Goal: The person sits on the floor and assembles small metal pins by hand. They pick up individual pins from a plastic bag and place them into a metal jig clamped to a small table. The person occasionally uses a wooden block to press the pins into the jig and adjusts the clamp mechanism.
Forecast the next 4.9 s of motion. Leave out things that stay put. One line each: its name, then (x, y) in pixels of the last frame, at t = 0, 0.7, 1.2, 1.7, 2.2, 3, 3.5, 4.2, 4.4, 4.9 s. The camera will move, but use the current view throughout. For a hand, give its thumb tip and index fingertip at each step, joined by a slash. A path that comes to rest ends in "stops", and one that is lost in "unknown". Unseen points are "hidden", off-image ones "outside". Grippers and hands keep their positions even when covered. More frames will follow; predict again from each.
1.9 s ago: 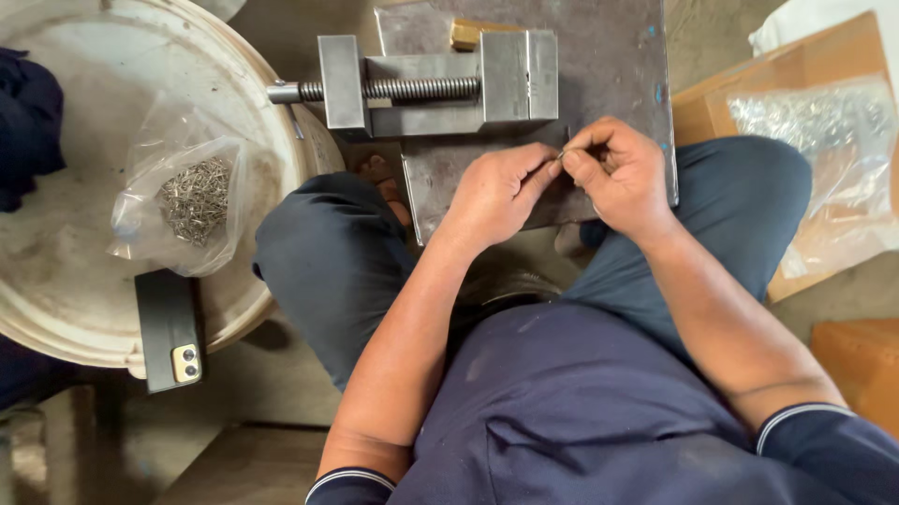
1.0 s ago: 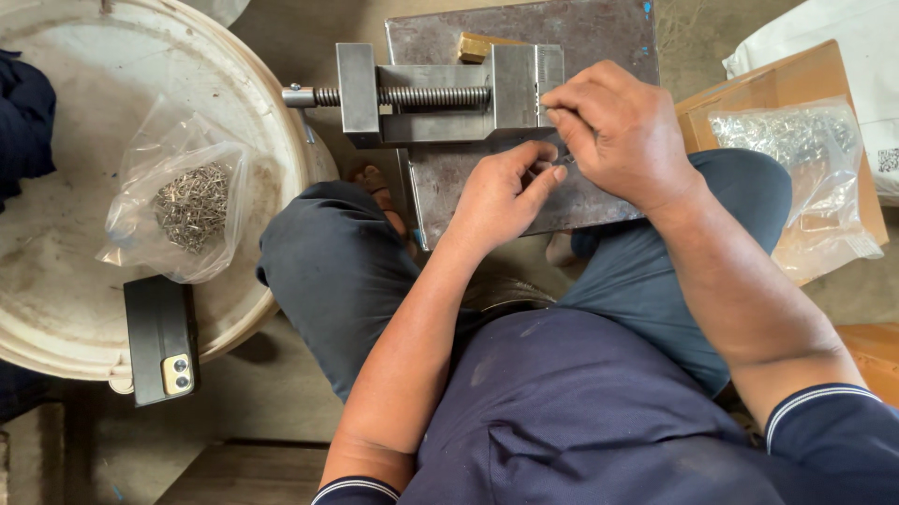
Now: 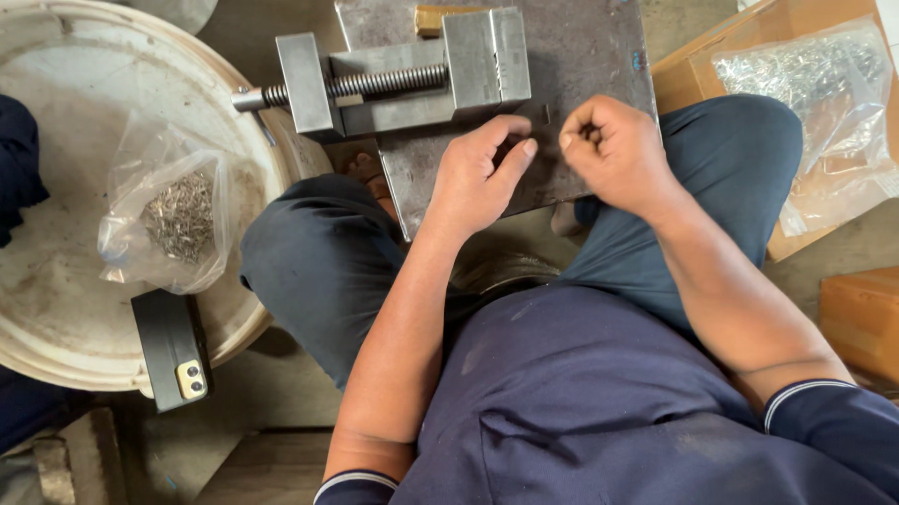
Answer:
small metal pin: (549, 136) (537, 141) (551, 129) (563, 118) (536, 116) (510, 59) hidden hidden hidden hidden
left hand: (532, 143)/(525, 124) (532, 148)/(531, 147) (539, 147)/(535, 138) (559, 133)/(555, 125) (537, 131)/(530, 136) (543, 138)/(532, 118) (519, 123)/(511, 118) (534, 147)/(532, 144) (527, 129)/(521, 134) (535, 133)/(529, 138)
right hand: (562, 135)/(570, 139) (554, 131)/(553, 136) (557, 128)/(562, 131) (576, 114)/(567, 104) (545, 114)/(548, 110) (525, 64)/(523, 52) (548, 114)/(556, 105) (551, 140)/(552, 148) (552, 123)/(550, 128) (550, 130)/(549, 121)

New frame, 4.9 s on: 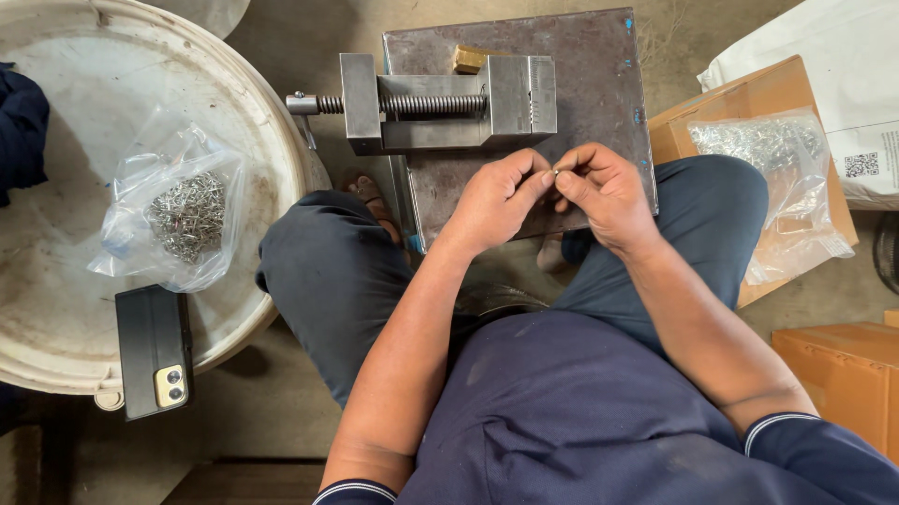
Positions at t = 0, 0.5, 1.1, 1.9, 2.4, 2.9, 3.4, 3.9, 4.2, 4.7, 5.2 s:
small metal pin: (553, 171) (548, 113) (539, 122) hidden hidden hidden hidden hidden hidden hidden hidden
left hand: (551, 177)/(544, 182) (550, 177)/(545, 173) (553, 185)/(545, 179) (513, 168)/(510, 160) (492, 180)/(492, 173) (495, 188)/(492, 183) (497, 186)/(494, 180) (488, 152)/(486, 140) (496, 155)/(488, 144) stops
right hand: (562, 177)/(561, 170) (558, 113)/(565, 107) (556, 125)/(561, 118) (774, 273)/(777, 266) (735, 230)/(759, 219) (711, 255)/(726, 237) (704, 258)/(709, 252) (702, 248)/(707, 239) (705, 244)/(709, 239) (729, 232)/(729, 238) (712, 247)/(728, 237)

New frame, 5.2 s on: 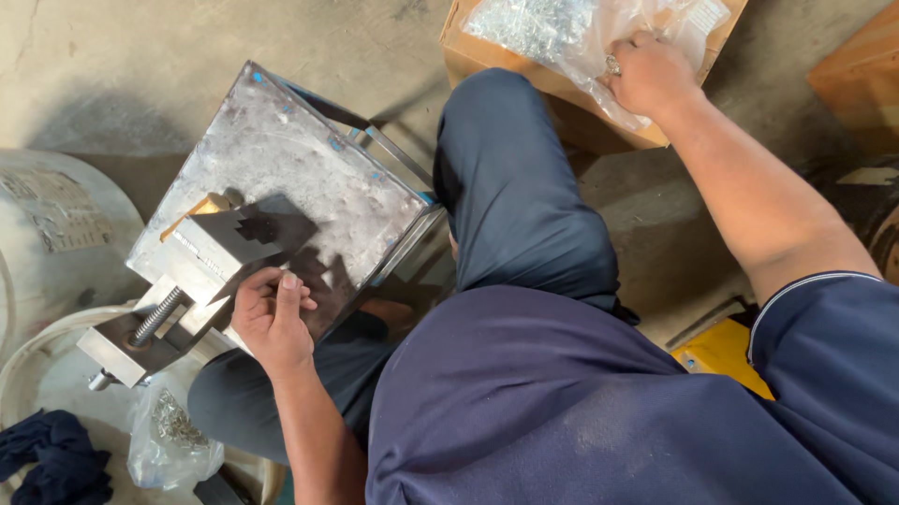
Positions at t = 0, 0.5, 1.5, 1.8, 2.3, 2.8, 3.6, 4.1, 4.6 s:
bunch of small metal pins: (614, 65) (629, 56) (673, 21) (675, 17) (382, 185) (352, 258) (311, 259) (302, 263) (302, 263)
left hand: (290, 277)/(281, 271) (306, 268)/(298, 264) (320, 276)/(313, 271) (323, 273)/(315, 270) (342, 280)/(334, 276) (356, 286)/(347, 275) (344, 279)/(331, 267) (365, 274)/(367, 280) (335, 285)/(356, 291)
right hand: (608, 78)/(616, 51) (632, 49)/(636, 37) (692, 4)/outside (692, 2)/outside (413, 161)/(406, 154) (361, 234)/(357, 224) (362, 246)/(323, 227) (376, 264)/(304, 257) (350, 286)/(344, 276)

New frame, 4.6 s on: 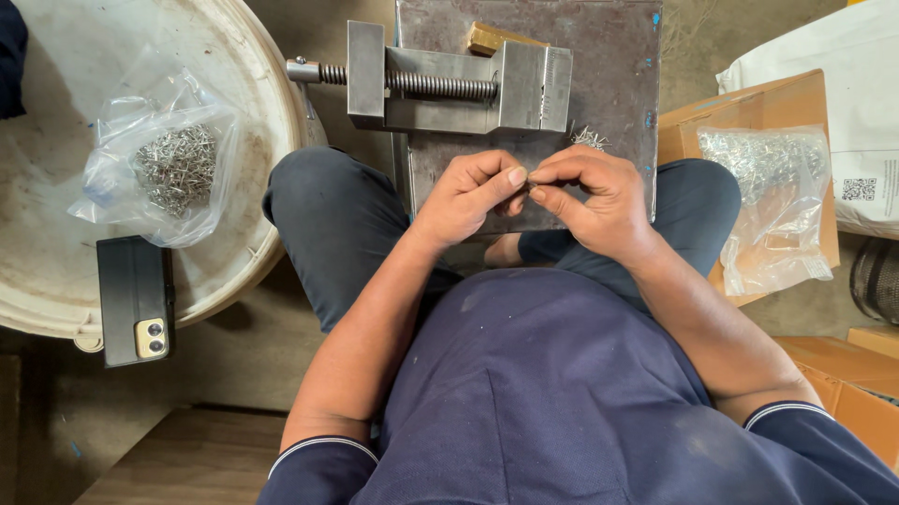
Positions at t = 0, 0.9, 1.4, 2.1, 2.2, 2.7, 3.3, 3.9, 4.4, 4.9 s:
small metal pin: (530, 178) (545, 120) hidden hidden hidden hidden hidden hidden hidden hidden
small metal pin: hidden hidden hidden hidden hidden hidden (552, 180) (535, 191) (535, 129) (538, 122)
left hand: (520, 172)/(519, 194) (532, 178)/(528, 184) (522, 173)/(518, 175) (523, 171)/(517, 174) (521, 172)/(515, 175) (520, 173)/(513, 177) (534, 191)/(532, 161) (529, 198)/(528, 200) (528, 191)/(522, 189) (529, 193)/(525, 190)
right hand: (535, 188)/(541, 176) (553, 121)/(557, 117) (619, 114)/(620, 104) (573, 163)/(582, 139) (580, 144)/(584, 127) (560, 161)/(562, 145) (560, 175)/(559, 178) (542, 193)/(546, 186) (544, 127)/(549, 125) (546, 122)/(550, 120)

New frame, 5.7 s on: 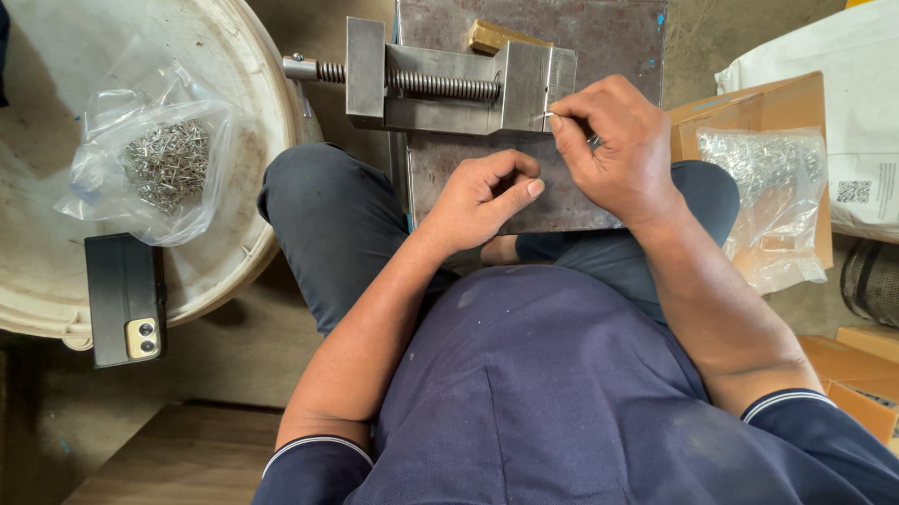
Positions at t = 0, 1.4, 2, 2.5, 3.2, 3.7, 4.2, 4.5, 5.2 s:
small metal pin: hidden (542, 182) (533, 182) (540, 101) (534, 103) hidden hidden hidden hidden
small metal pin: hidden hidden hidden hidden hidden hidden (570, 158) (559, 160) (530, 166)
left hand: (539, 188)/(534, 184) (537, 190)/(533, 184) (533, 196)/(524, 192) (533, 188)/(525, 180) (533, 189)/(525, 181) (528, 184)/(523, 176) (529, 183)/(523, 169) (537, 177)/(532, 151) (518, 165)/(517, 187)
right hand: (556, 115)/(559, 111) (555, 176)/(553, 180) (543, 186)/(545, 179) (550, 101)/(557, 95) (545, 105)/(550, 98) (626, 132)/(629, 118) (579, 161)/(587, 165) (568, 162)/(574, 160) (533, 172)/(541, 163)

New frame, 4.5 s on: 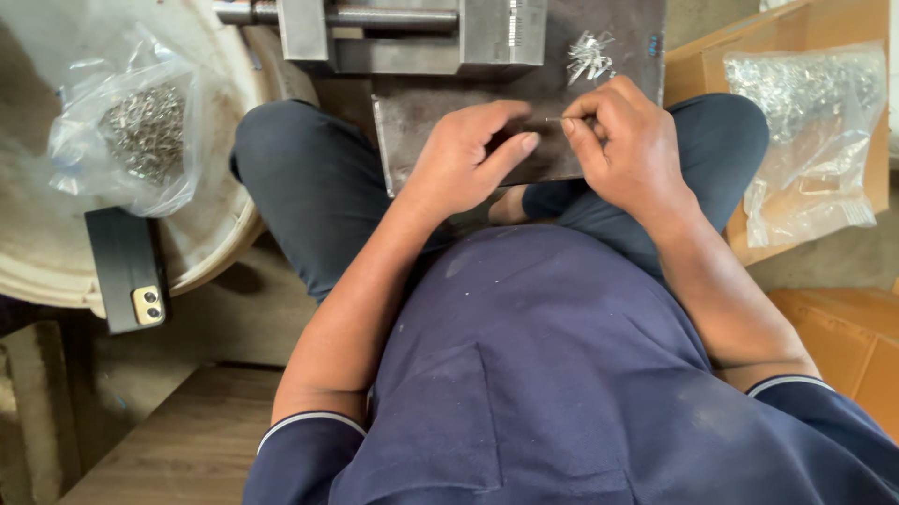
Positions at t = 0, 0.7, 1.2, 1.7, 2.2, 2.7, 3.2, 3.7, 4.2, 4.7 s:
small metal pin: (555, 119) (522, 127) (532, 64) hidden hidden hidden hidden hidden hidden hidden
small metal pin: hidden hidden hidden (584, 127) (584, 127) (581, 122) (578, 121) (536, 126) stops
left hand: (529, 139)/(524, 111) (509, 127)/(511, 152) (525, 142)/(519, 148) (524, 141)/(515, 146) (521, 136)/(508, 143) (522, 138)/(509, 142) (522, 140)/(513, 141) (528, 145)/(527, 103) (533, 156)/(528, 136) (524, 142)/(514, 143)
right hand: (565, 120)/(572, 118) (525, 134)/(533, 123) (542, 66)/(547, 60) (575, 72)/(578, 59) (600, 127)/(605, 117) (592, 128)/(594, 117) (582, 123)/(589, 119) (554, 126)/(553, 122) (546, 124)/(556, 120) (556, 128)/(554, 106)

